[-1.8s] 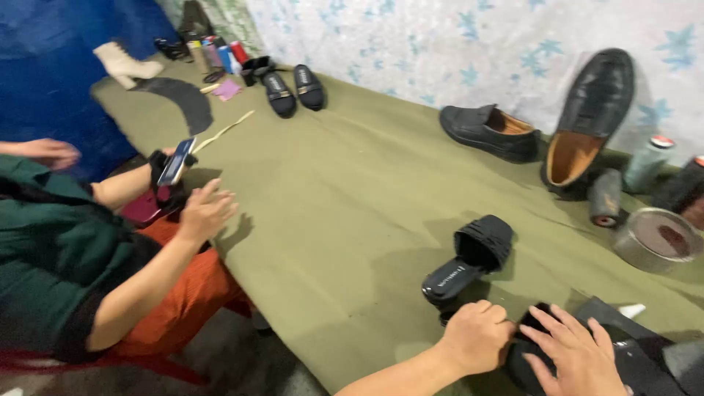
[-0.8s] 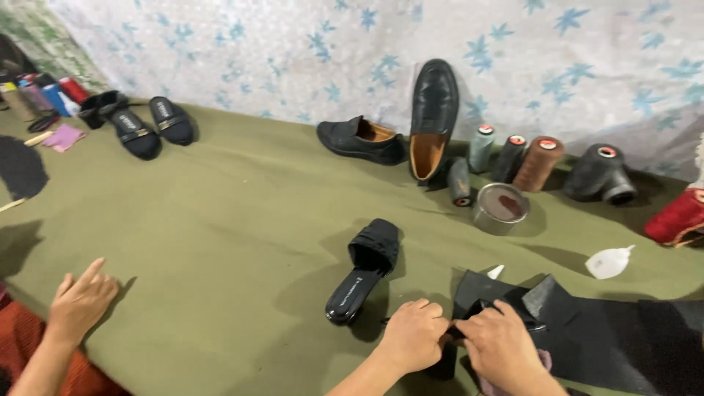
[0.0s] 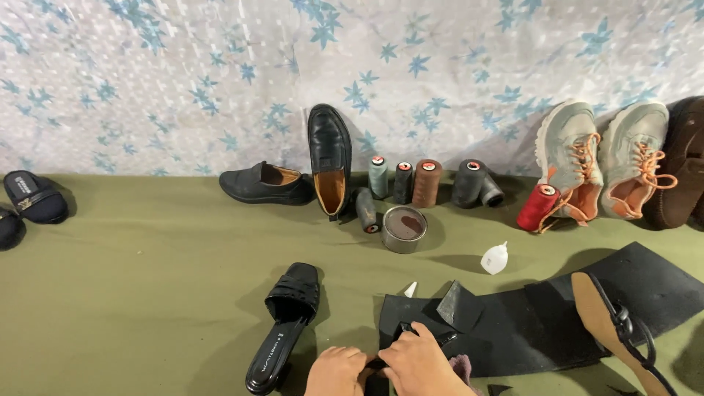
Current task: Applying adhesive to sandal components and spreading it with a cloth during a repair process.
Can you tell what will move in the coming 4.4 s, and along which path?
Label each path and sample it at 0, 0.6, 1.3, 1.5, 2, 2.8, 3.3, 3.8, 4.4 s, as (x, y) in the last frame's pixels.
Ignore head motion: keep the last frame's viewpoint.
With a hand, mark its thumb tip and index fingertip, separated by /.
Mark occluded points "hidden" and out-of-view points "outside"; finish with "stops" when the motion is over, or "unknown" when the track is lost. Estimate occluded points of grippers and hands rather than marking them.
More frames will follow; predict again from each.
left hand: (357, 369)/(350, 377) (373, 360)/(380, 350) (380, 357)/(377, 357) (378, 359)/(380, 354) (378, 358)/(380, 352) (376, 360)/(374, 362) (373, 361)/(379, 355) stops
right hand: (385, 374)/(387, 363) (395, 361)/(396, 357) (395, 360)/(395, 356) (393, 361)/(399, 360) (393, 360)/(400, 361) (398, 363)/(397, 356) (398, 361)/(395, 352) (397, 360)/(395, 351) (396, 360)/(390, 348)

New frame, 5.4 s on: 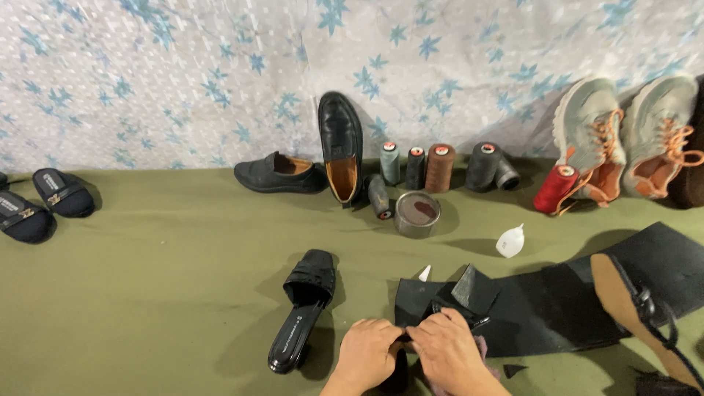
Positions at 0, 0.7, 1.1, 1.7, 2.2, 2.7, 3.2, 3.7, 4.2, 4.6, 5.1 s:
black heeled slide sandal: (407, 334) (407, 339) (408, 340) (410, 340) (407, 336) (410, 339) (409, 344) (408, 346) (392, 325) stops
white plastic glue bottle: (510, 241) (510, 241) (510, 241) (510, 241) (510, 241) (510, 241) (510, 241) (510, 241) (510, 241) (515, 241) (501, 322)
left hand: (393, 344)/(395, 341) (386, 347)/(377, 324) (387, 350)/(376, 331) (371, 356)/(371, 331) (388, 355)/(374, 319) (403, 355)/(383, 331) (401, 357)/(368, 338) (401, 360)/(373, 336) (381, 342)/(362, 319) (380, 340)/(359, 314) (391, 347)/(356, 327)
right hand: (412, 341)/(409, 331) (411, 351)/(414, 325) (412, 348)/(415, 334) (411, 348)/(417, 333) (406, 337)/(403, 327) (418, 342)/(410, 325) (424, 357)/(412, 328) (420, 365)/(413, 334) (502, 248)/(539, 234) (500, 240)/(513, 247) (488, 336)/(488, 302)

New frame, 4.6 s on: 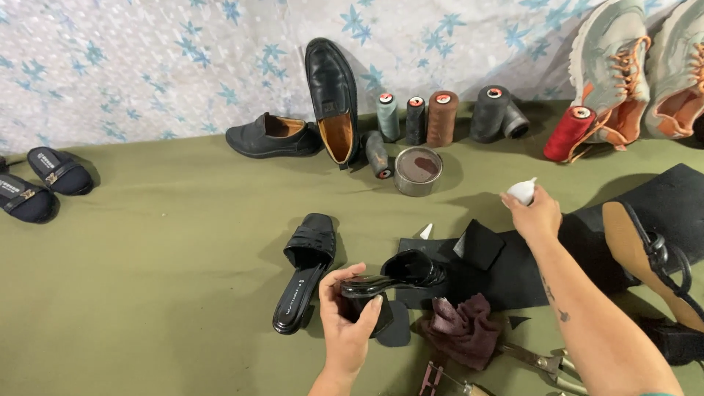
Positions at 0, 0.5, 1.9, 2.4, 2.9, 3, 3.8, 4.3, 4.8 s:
black heeled slide sandal: (389, 282) (391, 287) (377, 271) (375, 269) (374, 268) (372, 267) (378, 261) stops
white plastic glue bottle: (521, 194) (501, 278) (486, 359) (480, 364) (475, 369) (474, 370) (460, 369) stops
left hand: (376, 300)/(354, 276) (388, 307)/(352, 289) (414, 323)/(396, 318) (421, 328)/(392, 322) (423, 323)/(391, 324) (423, 329)/(390, 325) (428, 330)/(392, 323) (428, 320)/(392, 323) (423, 325)/(390, 322)
right hand: (505, 193)/(519, 199) (488, 292)/(489, 257) (469, 369)/(478, 334) (466, 363)/(468, 337) (463, 366)/(464, 341) (464, 364)/(464, 341) (467, 365)/(458, 341) stops

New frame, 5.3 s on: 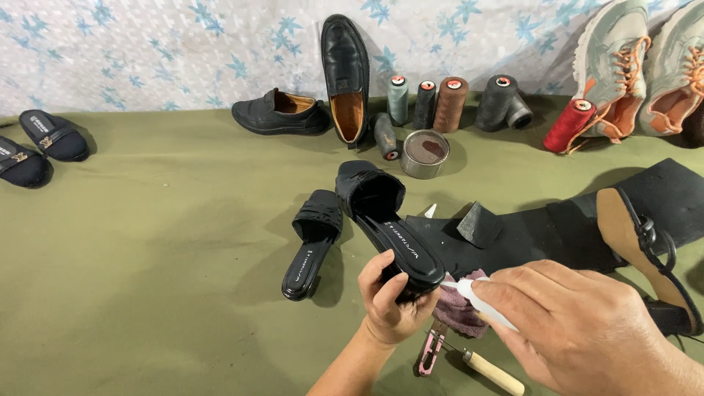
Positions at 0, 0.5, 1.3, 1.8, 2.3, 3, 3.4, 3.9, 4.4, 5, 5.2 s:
black heeled slide sandal: (388, 225) (392, 225) (395, 225) (408, 232) (414, 235) (416, 243) (415, 246) (432, 265) (450, 263) (493, 256) (491, 255)
white plastic glue bottle: (486, 301) (485, 304) (531, 279) (510, 235) (524, 184) (518, 188) stops
left hand: (431, 284)/(401, 278) (434, 288)/(408, 279) (422, 280)/(413, 273) (426, 263)/(405, 257) (429, 267)/(416, 261) (434, 289)/(420, 285) (432, 290)/(419, 289) (425, 263)/(423, 248) (444, 251)/(446, 237) (467, 261)/(469, 233) (467, 259)/(466, 234)
right hand: (491, 308)/(481, 286) (491, 303)/(480, 291) (506, 298)/(519, 260) (505, 235)/(510, 216) (520, 181)/(537, 176) (500, 195)/(538, 174) (456, 257)/(462, 233) (439, 263)/(430, 247) (427, 331)/(464, 230) (505, 258)/(497, 235) (502, 259)/(494, 236)

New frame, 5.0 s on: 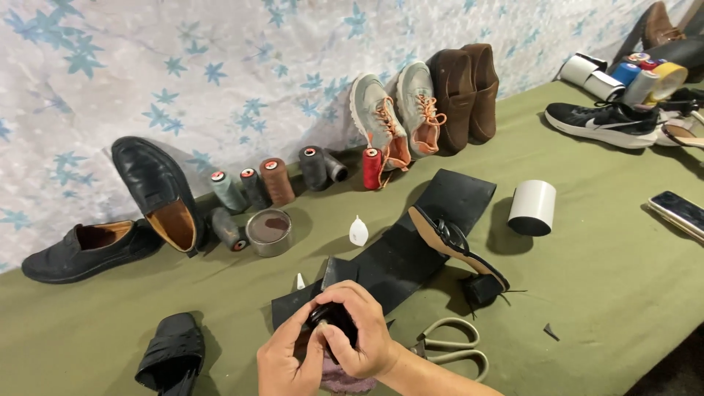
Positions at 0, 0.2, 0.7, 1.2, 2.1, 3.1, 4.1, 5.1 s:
black heeled slide sandal: (332, 319) (329, 320) (307, 320) (300, 336) (272, 364) (279, 322) (288, 328) (288, 329)
left hand: (320, 331)/(314, 302) (317, 330)/(310, 305) (293, 332)/(289, 311) (287, 347)/(283, 321) (258, 356)/(263, 346) (302, 363)/(301, 357) (314, 388)/(295, 364) (310, 389)/(294, 359)
right hand: (329, 324)/(320, 304) (326, 326)/(316, 307) (302, 325)/(291, 307) (318, 346)/(305, 287) (283, 350)/(270, 340) (328, 342)/(327, 353) (309, 377)/(302, 360) (310, 377)/(301, 359)

